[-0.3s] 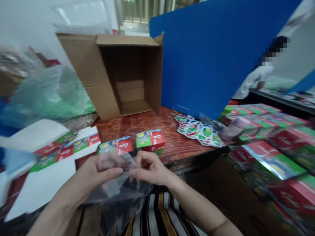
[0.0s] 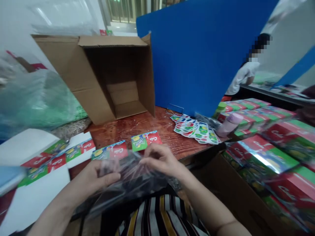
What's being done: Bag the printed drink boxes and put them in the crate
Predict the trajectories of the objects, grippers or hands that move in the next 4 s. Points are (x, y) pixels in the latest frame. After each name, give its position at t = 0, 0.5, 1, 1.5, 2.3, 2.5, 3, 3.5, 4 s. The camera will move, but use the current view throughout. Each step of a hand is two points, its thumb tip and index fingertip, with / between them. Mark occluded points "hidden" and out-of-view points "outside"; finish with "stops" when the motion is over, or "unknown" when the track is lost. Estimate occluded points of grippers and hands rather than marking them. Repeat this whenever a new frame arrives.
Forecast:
clear plastic bag: (125, 182) (134, 157) (140, 153) (154, 149) (173, 145) (173, 182) (147, 166) (139, 163) (144, 159)
left hand: (120, 175)/(119, 179) (129, 163)/(133, 150) (131, 161)/(138, 155) (142, 174)/(142, 167) (140, 168)/(140, 169) (137, 163)/(134, 166) (131, 158)/(128, 161) (124, 153)/(121, 157) (124, 151)/(124, 152)
right hand: (141, 163)/(147, 162) (143, 151)/(143, 139) (151, 144)/(153, 136) (164, 143)/(165, 129) (191, 147)/(194, 142) (209, 195)/(196, 189) (147, 167)/(141, 159) (135, 170)/(131, 159) (131, 176)/(132, 169)

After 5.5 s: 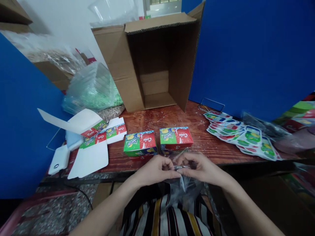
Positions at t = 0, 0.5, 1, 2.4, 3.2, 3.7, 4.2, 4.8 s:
clear plastic bag: (186, 180) (185, 178) (185, 168) (217, 176) (192, 159) (191, 155) (191, 152) (192, 142)
left hand: (183, 176)/(174, 175) (171, 161)/(167, 155) (168, 142)/(166, 144) (187, 143)/(184, 145) (179, 134)/(177, 134) (174, 131)/(175, 130) (174, 131)/(175, 129) (175, 127)/(174, 125)
right hand: (179, 172)/(179, 168) (194, 167)/(195, 168) (193, 141)/(199, 143) (211, 131)/(213, 131) (213, 143)/(215, 143) (202, 127)/(201, 128) (201, 126)/(199, 129) (197, 122)/(198, 118)

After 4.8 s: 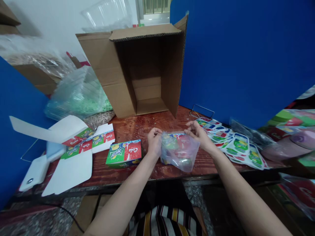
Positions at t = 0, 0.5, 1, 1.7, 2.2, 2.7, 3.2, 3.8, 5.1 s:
red and green printed drink box: (177, 145) (177, 145) (178, 149) (179, 151) (179, 152) (180, 153) (181, 154) (179, 151) (180, 151)
left hand: (162, 135)/(161, 134) (163, 133)/(162, 133) (164, 132)/(161, 134) (164, 147)/(159, 140) (163, 157)/(159, 145) (164, 163)/(160, 151) (159, 165)/(160, 159) (176, 159)/(164, 139) (177, 165)/(167, 147)
right hand: (185, 131)/(187, 127) (187, 133)/(189, 131) (188, 140)/(189, 138) (186, 143)/(186, 140) (206, 154)/(198, 151) (192, 167)/(197, 159) (193, 167)/(195, 158) (185, 157)/(186, 148) (180, 166)/(182, 153)

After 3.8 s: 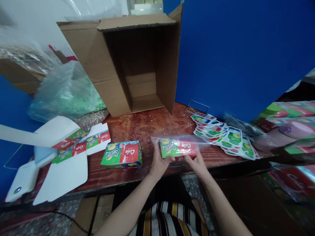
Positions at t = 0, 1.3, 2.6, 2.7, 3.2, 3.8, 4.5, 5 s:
clear plastic bag: (179, 147) (178, 147) (179, 168) (180, 173) (179, 178) (180, 178) (184, 178) (185, 179)
red and green printed drink box: (178, 148) (178, 148) (177, 159) (178, 164) (177, 166) (178, 164) (180, 161) (180, 161)
left hand: (175, 156)/(162, 137) (175, 162)/(165, 144) (166, 157)/(165, 154) (163, 166)/(162, 161) (164, 192)/(158, 178) (165, 184)/(165, 192) (167, 194)/(163, 200) (169, 211)/(167, 211)
right hand: (183, 153)/(184, 144) (179, 162)/(179, 149) (193, 152)/(186, 147) (199, 160)/(188, 156) (197, 187)/(196, 180) (199, 192)/(197, 188) (199, 188)/(198, 188) (173, 216)/(173, 212)

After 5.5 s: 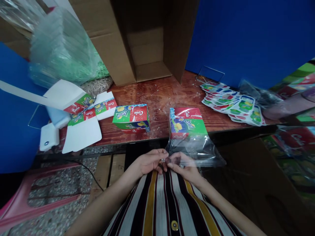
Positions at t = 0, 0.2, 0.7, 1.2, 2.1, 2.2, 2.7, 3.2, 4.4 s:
clear plastic bag: (191, 136) (191, 137) (189, 136) (190, 133) (188, 133) (189, 131) (191, 112) (185, 107) (185, 111)
red and green printed drink box: (188, 124) (188, 124) (188, 124) (188, 124) (188, 124) (189, 122) (191, 109) (185, 106) (184, 111)
left hand: (169, 158)/(167, 158) (173, 161)/(169, 159) (173, 157)/(171, 157) (173, 154)/(168, 154) (175, 146)/(171, 151) (176, 149)/(173, 153) (173, 116)/(171, 123) (169, 109)/(170, 112) (174, 117)/(168, 110)
right hand: (170, 165)/(170, 161) (170, 164)/(171, 163) (201, 160)/(200, 164) (211, 173)/(216, 179) (207, 144)/(204, 144) (209, 146)/(205, 147) (218, 114)/(218, 121) (209, 106)/(206, 111) (208, 110)/(203, 113)

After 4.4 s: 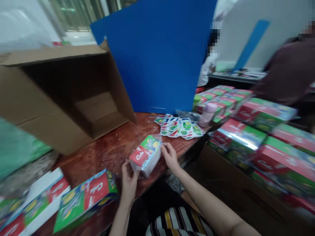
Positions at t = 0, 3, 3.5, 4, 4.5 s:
clear plastic bag: (147, 156) (251, 127) (247, 129) (250, 129) (255, 130)
red and green printed drink box: (147, 155) (252, 126) (247, 128) (250, 128) (255, 129)
right hand: (163, 147)/(161, 149) (251, 136)/(253, 124) (260, 116)/(262, 116) (262, 119)/(265, 119) (271, 127)/(270, 126)

